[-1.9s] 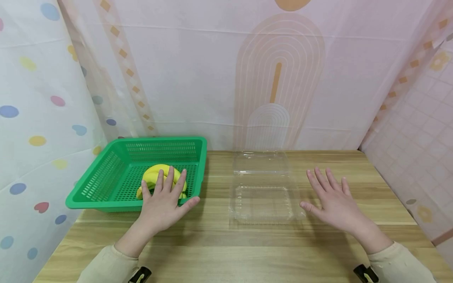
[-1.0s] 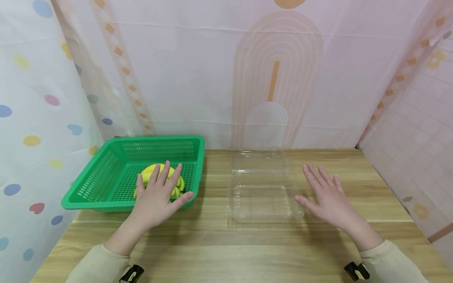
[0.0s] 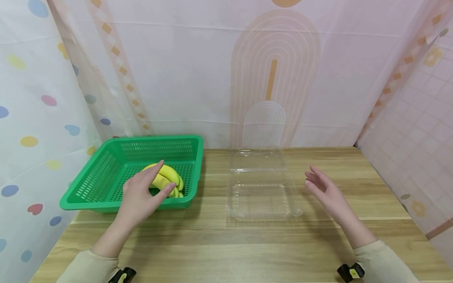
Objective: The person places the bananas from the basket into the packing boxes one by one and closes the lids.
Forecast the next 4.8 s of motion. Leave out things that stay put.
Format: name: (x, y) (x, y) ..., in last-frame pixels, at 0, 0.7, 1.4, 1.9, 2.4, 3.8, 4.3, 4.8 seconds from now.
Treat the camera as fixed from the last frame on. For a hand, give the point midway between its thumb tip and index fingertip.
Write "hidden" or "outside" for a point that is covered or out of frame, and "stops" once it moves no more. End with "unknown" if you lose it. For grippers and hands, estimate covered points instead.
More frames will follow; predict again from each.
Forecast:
left hand: (161, 173) (149, 168) (144, 161) (145, 158) (152, 162) (155, 175) stops
right hand: (297, 173) (297, 174) (292, 179) (288, 183) (285, 184) (282, 187) stops

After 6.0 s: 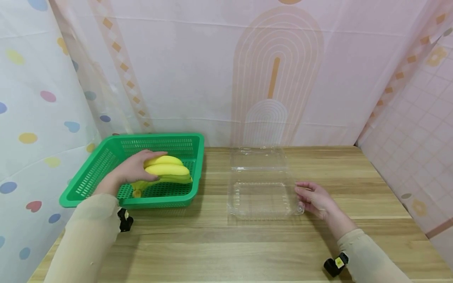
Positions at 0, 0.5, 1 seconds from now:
bunch of yellow bananas: (161, 171) (158, 166) (156, 162)
left hand: (154, 166) (149, 160) (147, 156)

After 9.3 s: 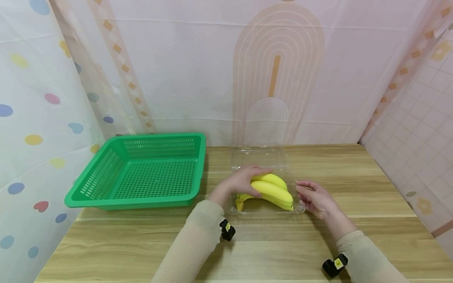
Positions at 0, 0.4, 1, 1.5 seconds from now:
left hand: (256, 183) (257, 180) (250, 164) (238, 157)
right hand: (284, 184) (284, 185) (286, 183) (292, 175)

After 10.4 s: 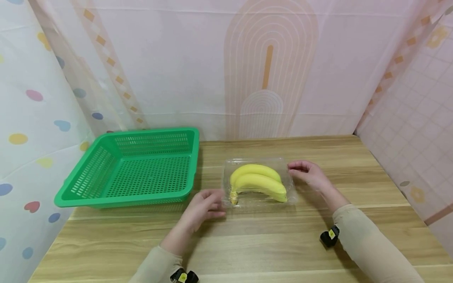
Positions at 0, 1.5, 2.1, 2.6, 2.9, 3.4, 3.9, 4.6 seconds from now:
right hand: (278, 169) (278, 169) (278, 169) (281, 174) (283, 183) (282, 192) (282, 197) (281, 197)

